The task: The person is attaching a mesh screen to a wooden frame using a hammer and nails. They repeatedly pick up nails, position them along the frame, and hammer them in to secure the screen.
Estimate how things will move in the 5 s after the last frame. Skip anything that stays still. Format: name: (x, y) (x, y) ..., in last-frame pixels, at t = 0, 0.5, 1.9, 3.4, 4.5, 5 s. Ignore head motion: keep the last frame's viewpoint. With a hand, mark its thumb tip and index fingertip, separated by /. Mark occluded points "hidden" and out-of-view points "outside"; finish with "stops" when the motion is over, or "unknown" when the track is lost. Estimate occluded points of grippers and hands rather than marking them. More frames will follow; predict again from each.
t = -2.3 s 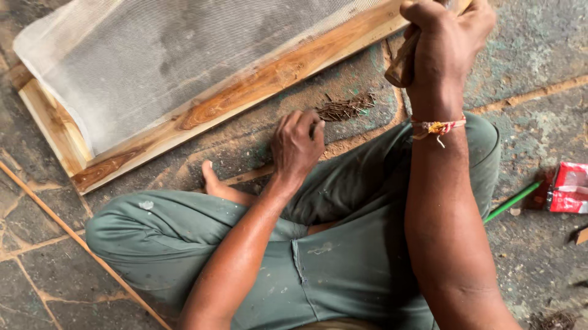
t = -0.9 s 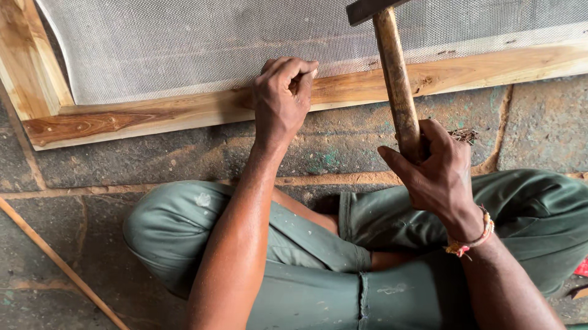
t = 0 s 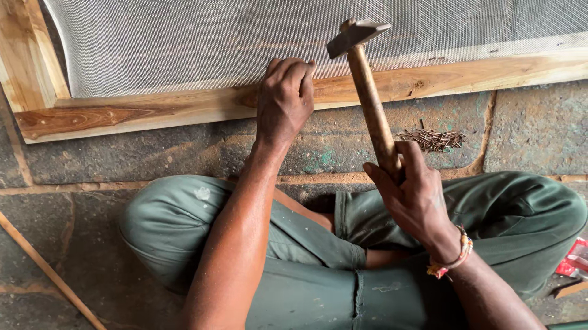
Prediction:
wooden-handled hammer: (369, 96) (363, 103) (362, 91) (347, 121) (334, 139) (364, 218)
wooden frame with mesh screen: (294, 39) (294, 39) (294, 39) (294, 39) (294, 39) (301, 14)
left hand: (310, 69)/(309, 70) (309, 70)/(309, 70) (293, 65)/(283, 40) (284, 45)/(268, 30) (258, 49)/(244, 39) outside/(4, 44)
right hand: (368, 169)/(391, 155) (370, 165)/(389, 149) (367, 163)/(392, 117) (335, 182)/(358, 141) (330, 189)/(334, 159) (354, 258)/(375, 210)

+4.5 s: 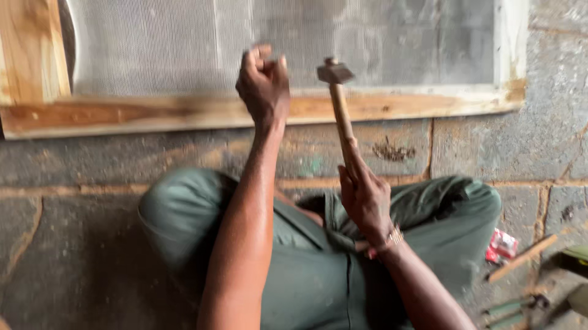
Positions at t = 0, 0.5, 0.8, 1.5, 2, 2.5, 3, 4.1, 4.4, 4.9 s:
wooden-handled hammer: (344, 124) (365, 192) (372, 182) (391, 170) (393, 170) (390, 167) (389, 166) (378, 120) (378, 121) (462, 85)
wooden frame with mesh screen: (276, 41) (293, 49) (295, 56) (370, 21) (360, 26) (374, 20) (352, 24) (347, 48) stops
left hand: (278, 61)/(267, 53) (23, 21)/(17, 29) (58, 108)/(29, 118) (188, 25)/(168, 54) (199, 1)/(180, 43) (184, 7)/(178, 16) (177, 46)/(163, 48) (274, 45)/(278, 41) (333, 116)/(332, 89) (331, 111)/(341, 91)
right hand: (338, 168)/(347, 137) (364, 222)/(369, 187) (370, 208)/(372, 180) (385, 191)/(391, 163) (385, 191)/(391, 164) (382, 190)/(389, 162) (382, 187)/(390, 162) (371, 163)/(386, 129) (372, 162)/(390, 128) (444, 87)/(454, 87)

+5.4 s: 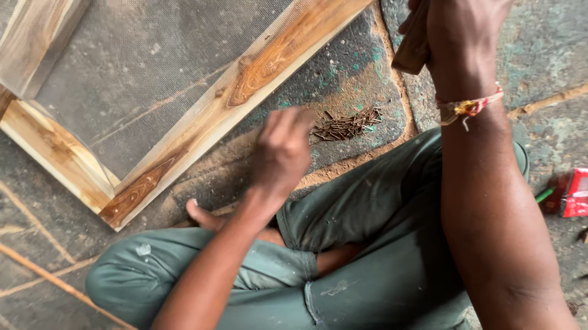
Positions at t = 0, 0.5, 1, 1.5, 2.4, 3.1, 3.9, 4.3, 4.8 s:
wooden-handled hammer: (411, 15) (423, 40) (432, 39) (417, 23) (394, 3) (292, 111) (261, 106) (262, 101) (259, 78)
left hand: (295, 118)/(307, 111) (343, 111)/(330, 118) (308, 106)/(313, 105) (244, 68)/(243, 62) (242, 68)/(239, 61) (239, 69)/(229, 66) (235, 66)/(224, 61) (228, 73)/(206, 53) (233, 69)/(215, 48)

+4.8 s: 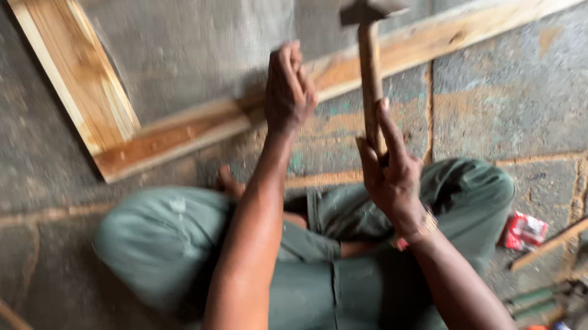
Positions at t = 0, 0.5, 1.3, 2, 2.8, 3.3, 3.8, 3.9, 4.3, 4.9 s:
wooden-handled hammer: (371, 78) (363, 97) (354, 98) (461, 91) (486, 99) (480, 97) (476, 99) stops
left hand: (296, 72)/(294, 48) (294, 74)/(293, 49) (290, 85)/(289, 54) (330, 78)/(337, 68) (358, 132)/(356, 132) (371, 133)/(369, 129) (364, 128)/(361, 131) (364, 128)/(360, 132) (369, 124)/(363, 124) (374, 118)/(373, 112)
right hand: (359, 144)/(374, 108) (355, 148)/(370, 107) (352, 150)/(363, 115) (434, 127)/(465, 95) (480, 104)/(490, 81) (475, 104)/(483, 81) (470, 106)/(476, 84) (470, 105)/(475, 84) (464, 106)/(469, 83) (465, 105)/(470, 81)

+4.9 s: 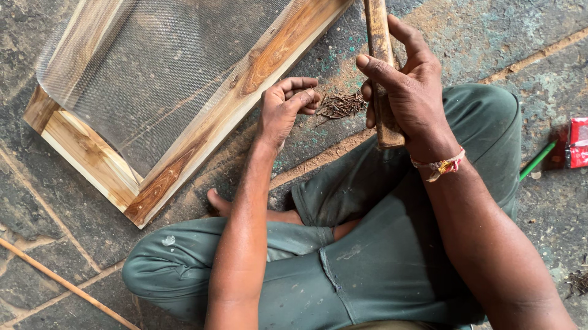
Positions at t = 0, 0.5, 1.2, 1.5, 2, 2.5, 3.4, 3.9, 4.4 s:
wooden-handled hammer: (379, 41) (366, 47) (227, 124) (227, 126) (228, 124) (227, 122) (193, 143) (192, 135) (190, 127)
small nail: (317, 90) (198, 106) (188, 107) (190, 107) (192, 107) (195, 105) (192, 104) hidden hidden
left hand: (310, 93)/(314, 83) (197, 111)/(198, 110) (189, 113)/(188, 114) (190, 110)/(188, 112) (190, 110)/(189, 113) (192, 109)/(191, 111) (190, 106)/(191, 113) (187, 111)/(175, 101) (178, 112)/(167, 99)
right hand: (361, 60)/(381, 13) (345, 80)/(366, 25) (266, 163)/(241, 130) (263, 164)/(240, 131) (265, 164)/(242, 130) (265, 164)/(245, 131) (234, 181)/(211, 150) (233, 180)/(212, 148) (233, 179)/(212, 156)

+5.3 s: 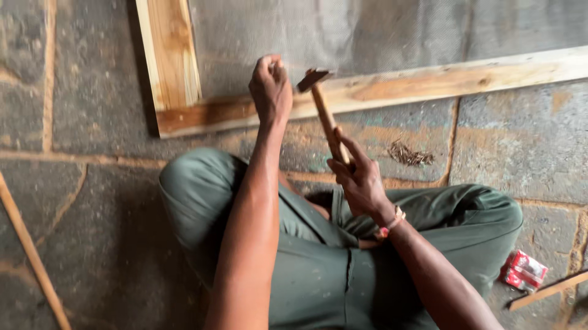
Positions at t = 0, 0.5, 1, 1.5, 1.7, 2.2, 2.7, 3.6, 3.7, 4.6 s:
wooden-handled hammer: (327, 121) (325, 121) (325, 115) (324, 113) (330, 120) (352, 141) (389, 196) (497, 175) stops
wooden frame with mesh screen: (367, 32) (367, 32) (367, 32) (367, 32) (367, 32) (396, 36) (394, 61) (366, 45) stops
left hand: (278, 65)/(279, 62) (275, 56)/(273, 63) (275, 52)/(272, 61) (278, 55)/(274, 65) (270, 52)/(267, 60) (183, 28)/(162, 49) (218, 73)/(193, 100) (389, 144)/(396, 143) (389, 147)/(396, 144) (396, 107)/(388, 108)
right hand: (336, 162)/(346, 130) (333, 162)/(343, 128) (333, 159)/(342, 126) (332, 157)/(336, 125) (337, 164)/(346, 133) (353, 190)/(366, 157) (374, 216)/(392, 189) (499, 180)/(493, 167) (500, 177)/(494, 164) (488, 177)/(490, 163)

